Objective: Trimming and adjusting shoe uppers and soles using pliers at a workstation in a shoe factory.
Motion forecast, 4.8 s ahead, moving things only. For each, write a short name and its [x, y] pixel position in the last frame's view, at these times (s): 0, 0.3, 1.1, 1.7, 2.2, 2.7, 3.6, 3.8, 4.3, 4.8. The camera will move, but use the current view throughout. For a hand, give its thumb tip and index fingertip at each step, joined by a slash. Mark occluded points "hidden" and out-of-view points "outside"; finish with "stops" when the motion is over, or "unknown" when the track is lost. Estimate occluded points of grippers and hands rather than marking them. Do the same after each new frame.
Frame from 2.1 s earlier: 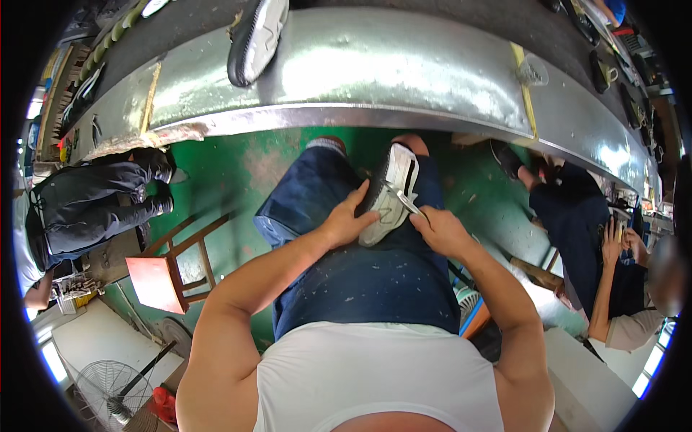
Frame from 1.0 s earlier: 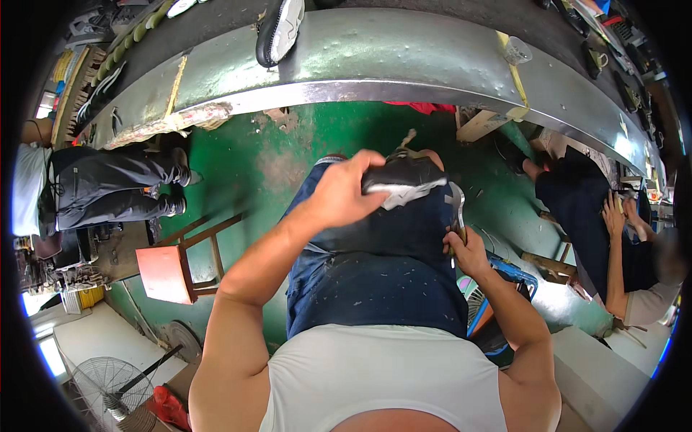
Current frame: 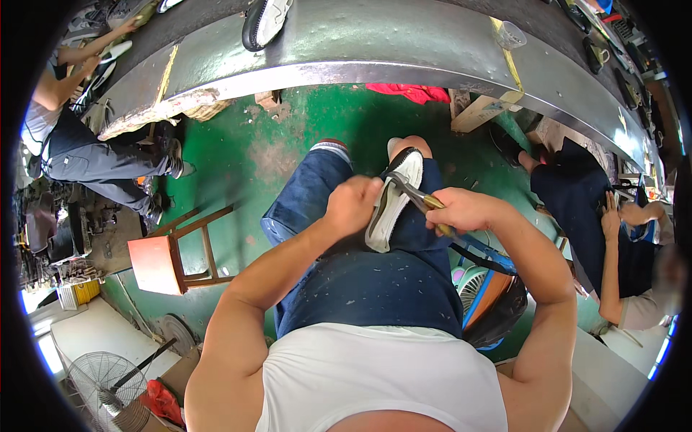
yellow-handled lasting pliers: [422, 199] [395, 197] [407, 172] [423, 201] [405, 210] [408, 221] [416, 237] [428, 226] [404, 200] [432, 197]
black shoe with white insole: [394, 200] [380, 194] [391, 197] [387, 197] [389, 198] [386, 196] [394, 196] [394, 197] [389, 192] [386, 64]
left hand: [382, 192]/[381, 186] [370, 167]/[381, 162] [398, 180]/[388, 172] [398, 180]/[398, 178] [399, 181]/[401, 180] [390, 184]/[388, 175] [387, 219]/[374, 184] [386, 226]/[371, 187] [387, 230]/[369, 182] [348, 77]/[352, 60]
right hand: [425, 217]/[428, 221] [398, 216]/[404, 216] [414, 177]/[422, 190] [431, 224]/[434, 225] [425, 225]/[426, 214] [416, 239]/[421, 235] [427, 250]/[435, 247] [433, 248]/[440, 250] [410, 215]/[422, 218] [437, 202]/[424, 216]

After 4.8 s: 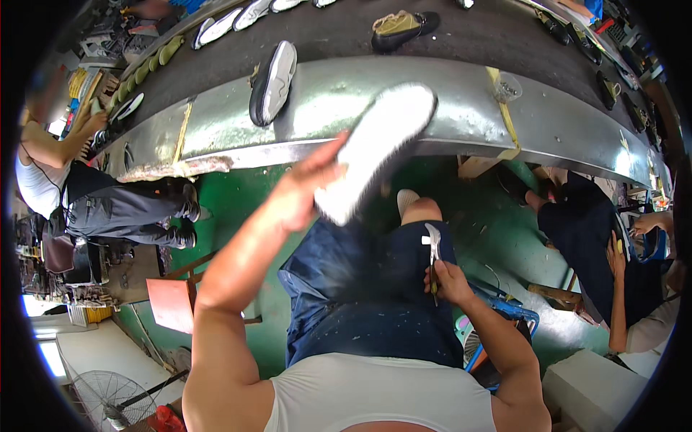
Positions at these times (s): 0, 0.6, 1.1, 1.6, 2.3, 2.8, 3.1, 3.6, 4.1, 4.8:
yellow-handled lasting pliers: [434, 255] [434, 251] [431, 253] [395, 258] [386, 236] [397, 242] [391, 241] [401, 218] [415, 272] [397, 273]
black shoe with white insole: [376, 151] [350, 27] [349, 46] [349, 46] [349, 46] [349, 46] [349, 46] [349, 46] hidden hidden
black shoe with white insole: [272, 83] [272, 83] [293, 174] [359, 255] [364, 250] [371, 252] [372, 252] [377, 254] [391, 252] [395, 246]
left hand: [343, 164]/[348, 138] [315, 28]/[313, 16] [277, 131]/[289, 124] [357, 233]/[352, 201] [353, 218]/[358, 199] [362, 222]/[366, 203] [360, 222]/[366, 203] [370, 222]/[373, 207] [374, 267]/[387, 233] [364, 238]/[377, 240]
right hand: [438, 260]/[427, 272] [440, 253]/[426, 270] [430, 263]/[425, 272] [400, 289]/[396, 279] [385, 249]/[388, 243] [398, 263]/[398, 262] [396, 260]/[399, 250] [402, 246]/[403, 255] [425, 289]/[423, 271] [403, 291]/[409, 279]

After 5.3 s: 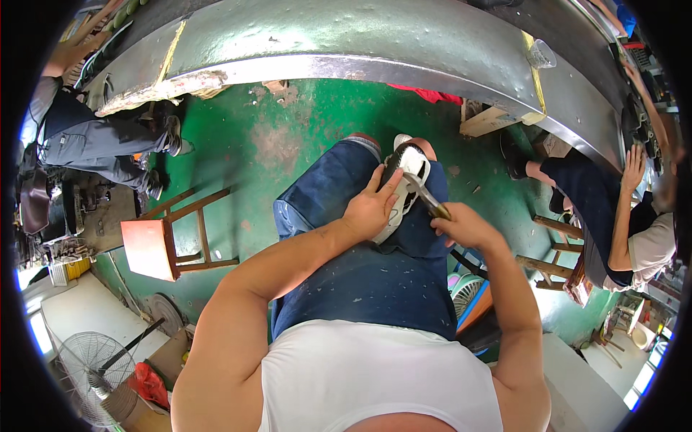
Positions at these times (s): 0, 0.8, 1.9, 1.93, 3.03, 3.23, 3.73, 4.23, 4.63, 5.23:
yellow-handled lasting pliers: [428, 198] [447, 201] [436, 209] [438, 207] [452, 209] [449, 179] [449, 196] [416, 227] [406, 219] [434, 241]
black shoe with white insole: [401, 189] [403, 177] [406, 201] [405, 201] [402, 199] [404, 200] [397, 201] [396, 198] [391, 199] [403, 202]
left hand: [395, 197]/[398, 169] [373, 218]/[376, 168] [395, 200]/[396, 196] [393, 191]/[394, 186] [415, 183]/[402, 172] [418, 185]/[400, 172] [417, 187]/[397, 172] [415, 185]/[401, 174] [410, 185]/[401, 177] [404, 215]/[389, 172]
right hand: [436, 219]/[439, 215] [441, 218]/[437, 224] [440, 228]/[440, 234] [441, 228]/[443, 232] [456, 224]/[447, 226] [448, 190]/[445, 202] [447, 214]/[452, 224] [423, 242]/[429, 232] [413, 235]/[426, 230] [436, 252]/[443, 258]

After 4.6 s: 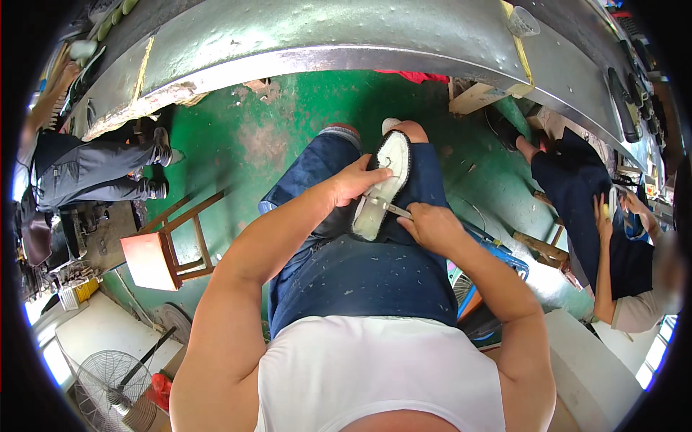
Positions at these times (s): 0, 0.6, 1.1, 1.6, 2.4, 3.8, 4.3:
yellow-handled lasting pliers: [394, 208] [425, 228] [409, 202] [429, 195] [429, 205] [471, 49] [466, 50]
black shoe with white insole: [382, 186] [394, 188] [389, 187] [391, 187] [400, 190] outside outside
left hand: [395, 172]/[387, 164] [392, 204]/[372, 161] [378, 232]/[363, 168] [395, 170]/[385, 155] [412, 175]/[400, 159] outside outside
right hand: [403, 224]/[416, 217] [428, 240]/[437, 245] [413, 219]/[426, 216] [434, 213]/[426, 212] [424, 218]/[426, 229] [477, 63]/[494, 47] [474, 65]/[490, 47]

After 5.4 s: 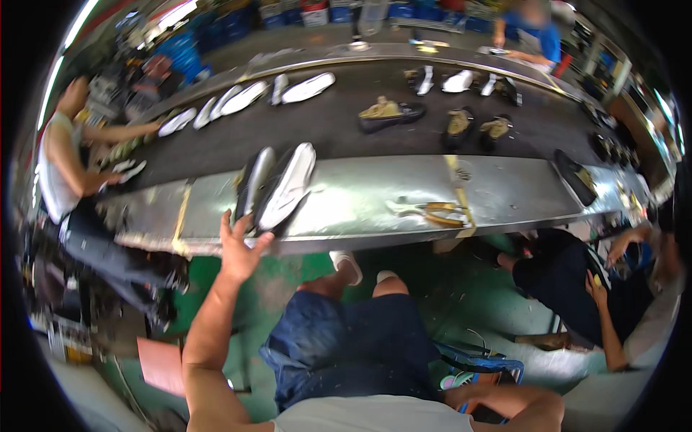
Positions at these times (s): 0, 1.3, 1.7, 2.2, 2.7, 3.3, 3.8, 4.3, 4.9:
black shoe with white insole: [289, 187] [290, 236] stops
blue denim lap cloth: [351, 346] [345, 360] [350, 362] [333, 267] [342, 339] [338, 338] [348, 340] stops
left hand: [265, 238]/[246, 223] [209, 379]/[210, 373] [288, 397]/[287, 394] [212, 272]/[210, 267] [254, 338]/[247, 331] [274, 371]/[268, 362] [304, 399]/[306, 390] [339, 404]/[338, 402] [260, 249]/[241, 233]
right hand: [449, 407]/[449, 408] [477, 362]/[476, 362] [439, 397]/[440, 387] [481, 271]/[486, 265] [455, 360]/[461, 357] [452, 382]/[460, 379] [430, 372]/[430, 363] [413, 403]/[411, 400] [425, 357]/[425, 353]

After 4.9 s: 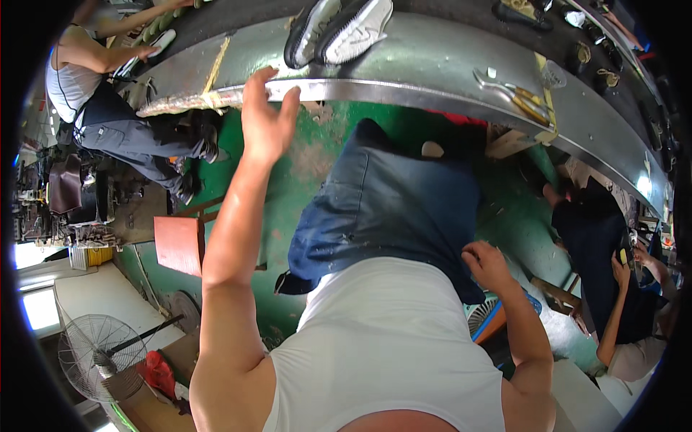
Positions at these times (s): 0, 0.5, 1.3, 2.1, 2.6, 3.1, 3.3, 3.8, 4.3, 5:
yellow-handled lasting pliers: [516, 96] [516, 96] [499, 200] [421, 212] [423, 195] [425, 200] [455, 223] [453, 191] [457, 181] [478, 211]
black shoe with white insole: [355, 30] [361, 23] [415, 221] [396, 205] [394, 204] [404, 205] [407, 189] [425, 218] [432, 211] [420, 185]
left hand: [299, 90]/[278, 74] [366, 39]/[322, 21] [450, 209]/[447, 178] [389, 171]/[389, 152] [391, 170]/[396, 154] [405, 177]/[407, 156] [404, 188]/[406, 152] [412, 241]/[426, 190] [413, 236]/[435, 184] [391, 190]/[369, 142]
right hand: [466, 255]/[467, 251] [509, 145]/[520, 122] [483, 225]/[482, 214] [423, 233]/[415, 229] [421, 213]/[420, 215] [430, 224]/[431, 217] [449, 240]/[447, 224] [439, 211]/[438, 198] [442, 202]/[440, 191] [462, 220]/[464, 216]

